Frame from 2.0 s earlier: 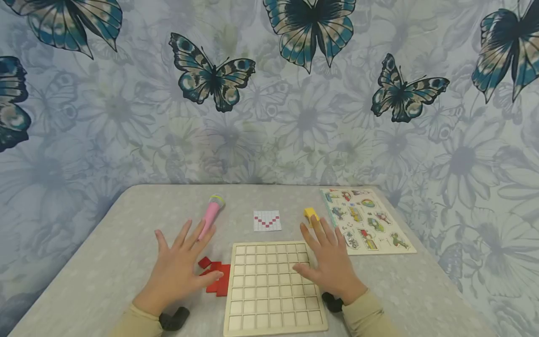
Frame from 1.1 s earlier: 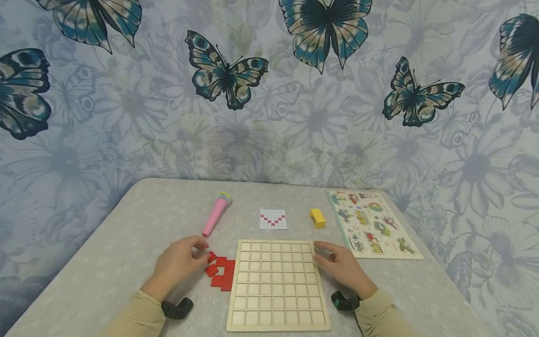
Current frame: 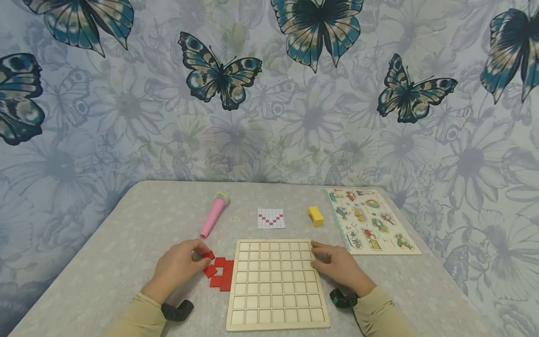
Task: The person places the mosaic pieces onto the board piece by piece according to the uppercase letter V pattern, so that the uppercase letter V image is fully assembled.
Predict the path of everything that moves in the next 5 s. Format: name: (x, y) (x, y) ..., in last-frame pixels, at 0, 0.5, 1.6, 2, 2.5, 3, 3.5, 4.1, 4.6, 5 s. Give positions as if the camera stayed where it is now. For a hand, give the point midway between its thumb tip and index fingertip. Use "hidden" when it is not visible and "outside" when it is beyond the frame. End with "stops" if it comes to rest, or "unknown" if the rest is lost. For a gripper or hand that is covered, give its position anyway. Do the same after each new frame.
red square mosaic tile: (209, 256) (225, 256) (279, 300) stops
left hand: (202, 258) (217, 260) (270, 306) (270, 307) (269, 306) (271, 305) (215, 252) (211, 263) stops

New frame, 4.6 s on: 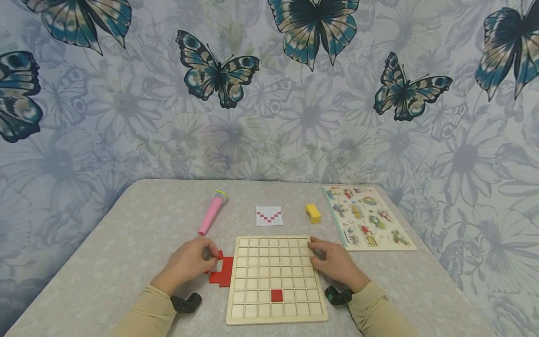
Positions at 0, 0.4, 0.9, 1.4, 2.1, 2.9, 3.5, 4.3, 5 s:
red square mosaic tile: (220, 255) (219, 254) (221, 253) (237, 260) (257, 277) (265, 284) stops
left hand: (208, 258) (208, 258) (211, 256) (227, 264) (247, 282) (257, 289) (258, 287) (256, 289) (219, 258)

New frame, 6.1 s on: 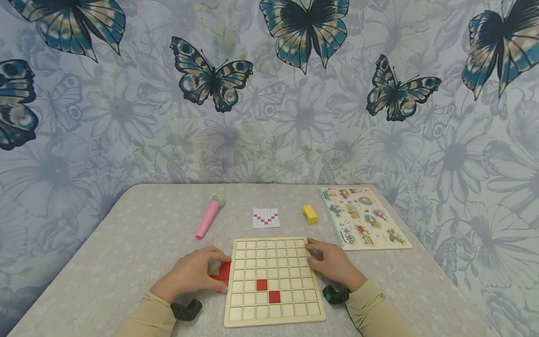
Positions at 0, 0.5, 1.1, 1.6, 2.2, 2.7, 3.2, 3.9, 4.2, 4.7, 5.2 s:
red square mosaic tile: (226, 266) (224, 265) (222, 263) (221, 260) (223, 259) (224, 259) (235, 262) (251, 274) stops
left hand: (224, 274) (222, 274) (213, 261) (213, 259) (215, 261) (217, 260) (227, 265) (242, 276) stops

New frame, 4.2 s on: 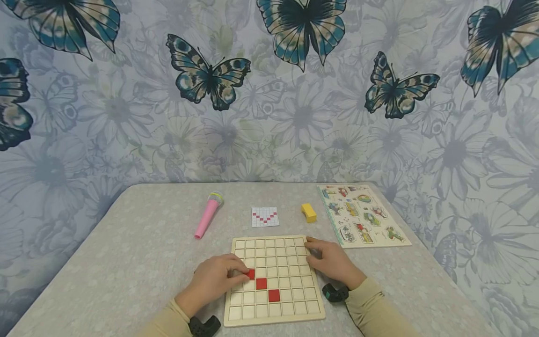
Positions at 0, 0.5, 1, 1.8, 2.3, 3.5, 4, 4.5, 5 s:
red square mosaic tile: (219, 273) (219, 273) (219, 273) (219, 273) (220, 271) (218, 267) (219, 264) (232, 264) (237, 266)
left hand: (242, 276) (242, 276) (243, 277) (213, 262) (215, 266) (212, 266) (213, 263) (226, 265) (231, 269)

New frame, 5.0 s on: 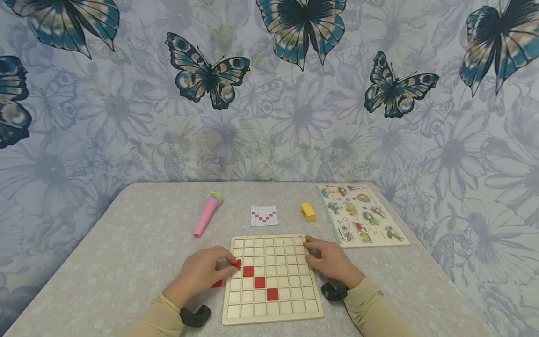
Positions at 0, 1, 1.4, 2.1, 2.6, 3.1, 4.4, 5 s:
red square mosaic tile: (196, 270) (196, 270) (196, 270) (196, 270) (196, 270) (201, 268) (199, 261) (201, 257)
left hand: (229, 267) (230, 267) (230, 267) (224, 257) (196, 257) (194, 268) (192, 263) (194, 260)

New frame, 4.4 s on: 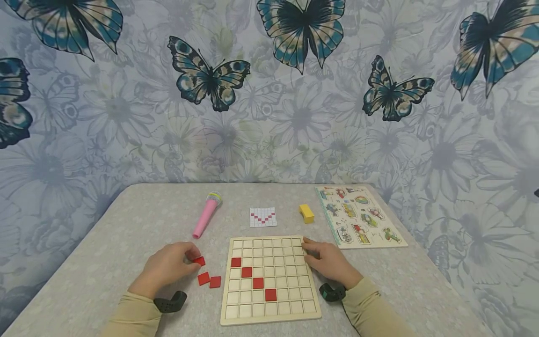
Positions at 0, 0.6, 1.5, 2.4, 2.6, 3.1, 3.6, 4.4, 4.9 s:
red square mosaic tile: (199, 261) (201, 257) (234, 267) (277, 277) (281, 280) stops
left hand: (192, 263) (193, 260) (227, 269) (267, 281) (272, 284) (274, 285) (274, 285) (276, 286) (228, 260)

